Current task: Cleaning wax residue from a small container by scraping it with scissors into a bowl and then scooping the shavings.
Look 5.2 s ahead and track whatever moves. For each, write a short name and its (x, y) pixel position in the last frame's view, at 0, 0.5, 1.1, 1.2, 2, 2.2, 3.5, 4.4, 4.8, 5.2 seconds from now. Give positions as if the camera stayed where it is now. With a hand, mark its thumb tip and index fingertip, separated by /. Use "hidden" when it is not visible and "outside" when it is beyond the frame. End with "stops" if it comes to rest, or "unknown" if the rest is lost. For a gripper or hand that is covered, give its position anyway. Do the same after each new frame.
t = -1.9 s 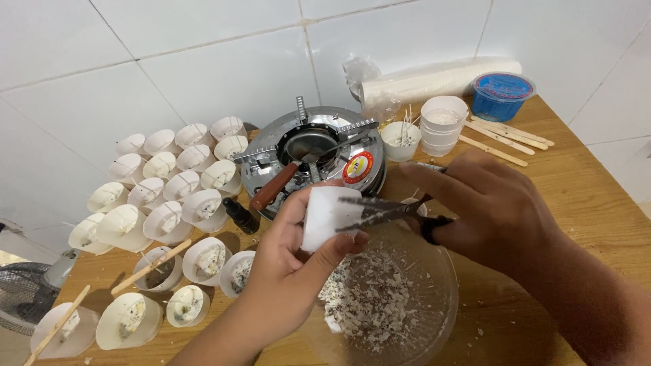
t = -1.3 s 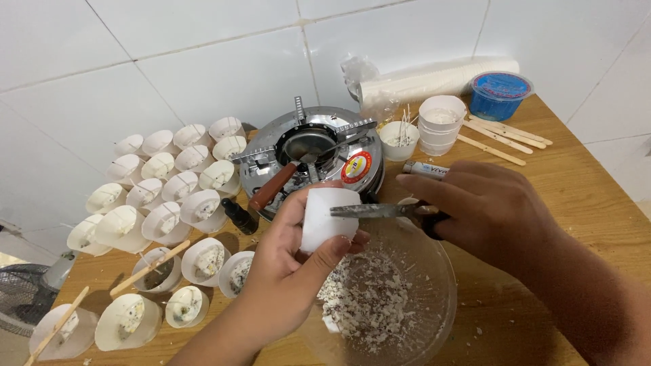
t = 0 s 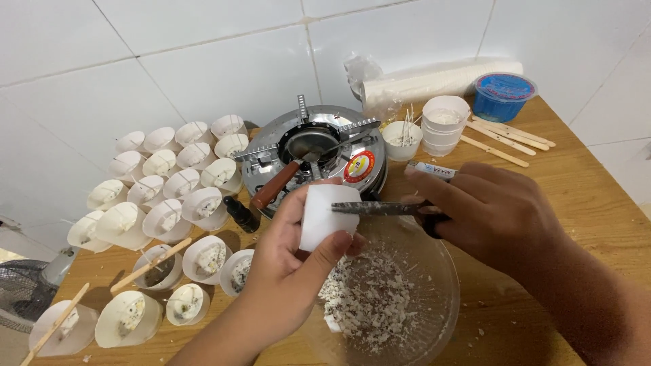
black-handled scissors: (403, 208) (399, 214) (399, 212) (398, 206) (396, 213) (403, 205) (396, 215) (427, 208) (430, 201) (424, 202)
left hand: (347, 233)/(339, 188) (352, 238)/(340, 187) (350, 234)/(340, 184) (341, 228)/(333, 182) (349, 233)/(339, 187) (350, 233)/(340, 188) (353, 235)/(337, 179) (347, 243)/(321, 192) (343, 238)/(308, 197) (293, 233)/(322, 167)
right hand: (427, 196)/(413, 172) (422, 209)/(398, 184) (408, 213)/(402, 172) (416, 204)/(409, 177) (407, 211)/(398, 189) (405, 213)/(408, 172) (404, 219)/(395, 185) (421, 199)/(418, 172) (427, 201)/(421, 174) (416, 203)/(421, 173)

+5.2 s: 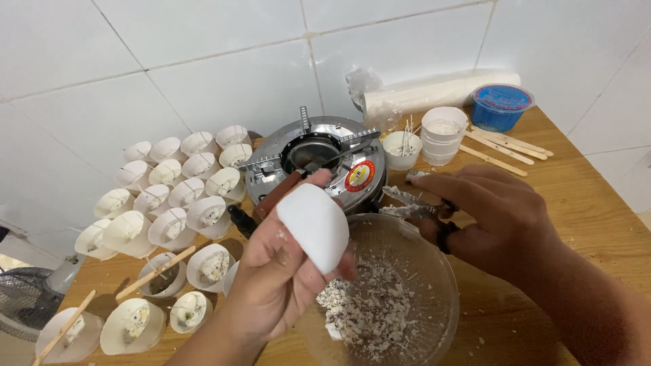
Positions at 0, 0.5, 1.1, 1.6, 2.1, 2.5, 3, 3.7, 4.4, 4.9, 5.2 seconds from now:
white wax block: (315, 226) (308, 247) (334, 237) (339, 241) (338, 240) (333, 235) stops
black-handled scissors: (421, 210) (417, 207) (406, 226) (402, 233) (401, 234) (398, 226) stops
left hand: (293, 242)/(322, 177) (283, 223)/(333, 172) (350, 261)/(338, 198) (360, 265)/(351, 198) (361, 261)/(349, 195) (352, 252)/(342, 190) (355, 255)/(345, 191) (351, 250)/(342, 190) stops
right hand: (414, 212)/(418, 183) (416, 210)/(417, 183) (420, 222)/(414, 187) (404, 232)/(404, 199) (401, 230)/(397, 203) (420, 219)/(399, 198) (407, 225)/(398, 190) (413, 212)/(404, 187) (420, 210)/(409, 187) (425, 216)/(404, 191) (417, 211)/(399, 197)

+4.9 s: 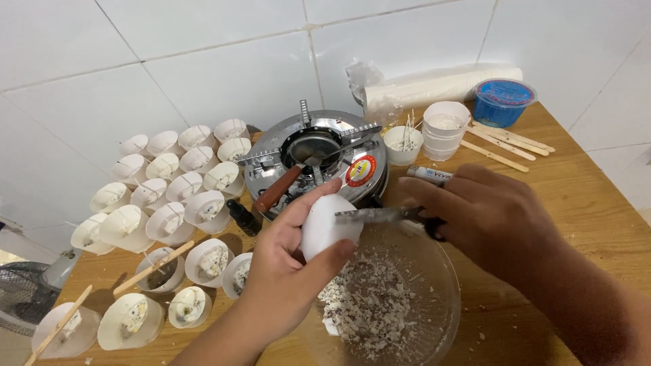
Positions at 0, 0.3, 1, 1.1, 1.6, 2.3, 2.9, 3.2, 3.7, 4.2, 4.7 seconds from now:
black-handled scissors: (402, 213) (402, 218) (404, 211) (403, 217) (404, 215) (402, 221) (401, 221) (400, 219) (400, 223) (420, 192) (408, 224)
left hand: (353, 243)/(341, 182) (354, 245)/(343, 183) (353, 242)/(342, 183) (354, 242)/(344, 181) (353, 244)/(341, 182) (357, 248)/(347, 186) (359, 249)/(347, 188) (358, 248)/(345, 186) (358, 247)/(346, 187) (339, 245)/(348, 190) (358, 258)/(350, 182)
right hand: (428, 211)/(407, 186) (420, 206)/(402, 192) (430, 206)/(413, 180) (421, 207)/(400, 189) (433, 207)/(411, 187) (427, 218)/(401, 193) (427, 219)/(401, 198) (420, 217)/(405, 194) (416, 215)/(399, 193) (412, 209)/(419, 177) (412, 220)/(406, 187)

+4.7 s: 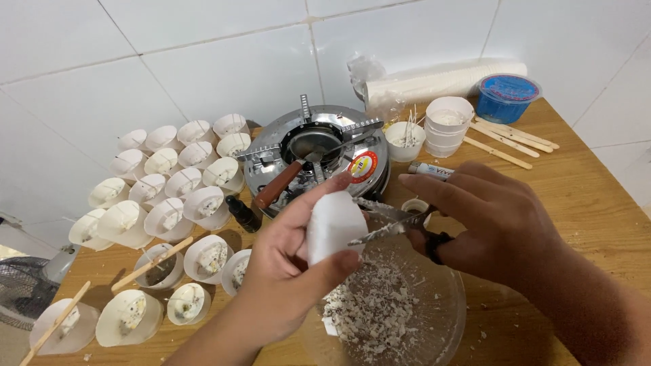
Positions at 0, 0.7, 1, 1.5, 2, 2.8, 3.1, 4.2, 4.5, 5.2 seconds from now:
black-handled scissors: (409, 222) (402, 233) (399, 236) (399, 231) (404, 227) (402, 229) (401, 224) (403, 220) (403, 222) (399, 227)
left hand: (358, 256)/(351, 179) (370, 265)/(358, 183) (370, 268)/(356, 185) (369, 260)/(356, 182) (369, 263)/(356, 187) (370, 258)/(357, 185) (366, 255)/(355, 186) (362, 250)/(351, 185) (365, 255)/(354, 186) (366, 259)/(358, 188)
right hand: (413, 217)/(407, 184) (403, 234)/(398, 199) (395, 241)/(391, 200) (414, 220)/(405, 197) (414, 211)/(410, 191) (416, 213)/(401, 193) (419, 215)/(401, 193) (430, 206)/(414, 188) (423, 208)/(412, 191) (417, 213)/(401, 196)

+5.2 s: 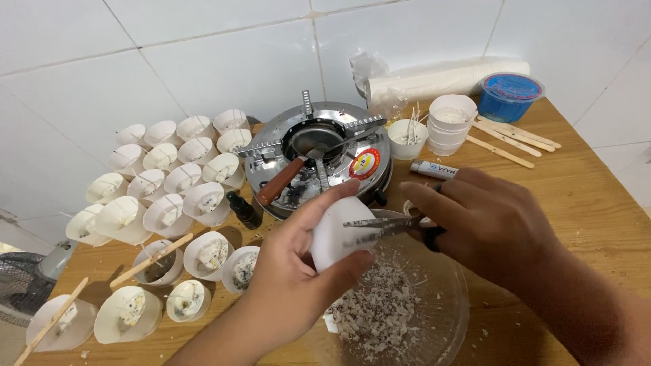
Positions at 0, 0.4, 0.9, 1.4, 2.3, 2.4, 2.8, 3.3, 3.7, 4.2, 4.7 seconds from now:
black-handled scissors: (403, 225) (406, 218) (402, 223) (401, 226) (402, 223) (408, 224) (404, 222) (405, 225) (422, 214) (436, 205) (418, 234)
left hand: (371, 257)/(363, 185) (367, 251)/(355, 181) (368, 253)/(358, 183) (371, 255)/(363, 186) (370, 252)/(359, 185) (373, 254)/(364, 187) (369, 253)/(359, 186) (372, 253)/(362, 185) (361, 252)/(355, 183) (351, 254)/(332, 186) (348, 246)/(336, 190)
right hand: (420, 211)/(405, 193) (422, 207)/(416, 195) (420, 215)/(410, 200) (420, 217)/(412, 203) (431, 215)/(413, 200) (419, 215)/(407, 193) (432, 214)/(414, 193) (422, 205)/(408, 189) (429, 200)/(420, 179) (432, 199)/(429, 173) (415, 223)/(418, 183)

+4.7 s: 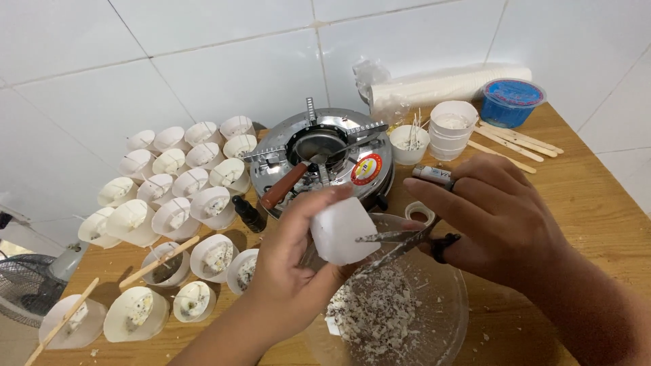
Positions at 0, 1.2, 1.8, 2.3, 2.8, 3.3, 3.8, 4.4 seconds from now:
white wax block: (345, 232) (346, 225) (345, 224) (349, 224) (327, 240) (331, 242) (347, 247) (347, 246)
black-handled scissors: (416, 237) (410, 229) (410, 227) (425, 230) (412, 249) (392, 248) (396, 250) (394, 244)
left hand: (347, 248)/(335, 193) (362, 250)/(360, 184) (368, 255)/(358, 189) (346, 242)/(346, 176) (360, 260)/(322, 209) (344, 247)/(327, 196) (357, 272)/(338, 202) (359, 263)/(336, 203)
right hand: (413, 226)/(415, 187) (416, 208)/(415, 182) (415, 214)/(413, 194) (400, 275)/(395, 234) (393, 282)/(393, 246) (380, 263)/(376, 221) (374, 280)/(375, 220) (378, 268)/(380, 216)

